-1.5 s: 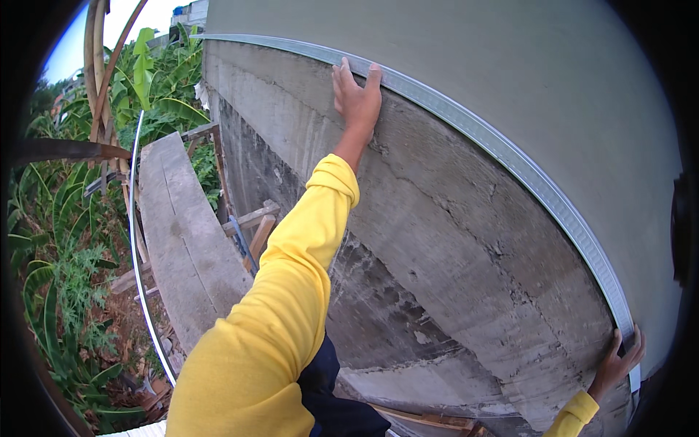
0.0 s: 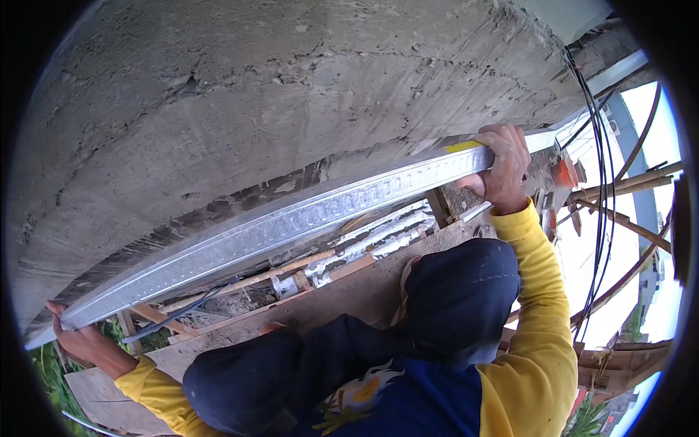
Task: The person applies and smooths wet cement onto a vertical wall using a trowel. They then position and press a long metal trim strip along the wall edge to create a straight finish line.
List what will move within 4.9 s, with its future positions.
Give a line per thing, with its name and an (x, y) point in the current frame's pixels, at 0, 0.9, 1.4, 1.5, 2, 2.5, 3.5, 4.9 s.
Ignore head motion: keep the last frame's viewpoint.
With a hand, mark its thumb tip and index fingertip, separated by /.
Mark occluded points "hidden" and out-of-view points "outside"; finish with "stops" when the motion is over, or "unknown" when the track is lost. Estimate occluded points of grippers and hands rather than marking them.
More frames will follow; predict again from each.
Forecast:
long silver metal trim strip: (300, 217) (347, 236) (456, 217) stops
left hand: (54, 298)/(62, 293) (164, 222)/(167, 219) (246, 156)/(239, 158) (256, 154)/(246, 157) (297, 204)/(272, 214) (371, 293)/(330, 308) (389, 357)/(366, 366) (483, 14)/outside
right hand: (461, 182)/(493, 135) (437, 218)/(441, 199) (546, 150)/(546, 145) (566, 130)/(570, 127) (573, 99)/(580, 88) (577, 106)/(577, 94) (581, 104)/(574, 90) (573, 88)/(570, 84)

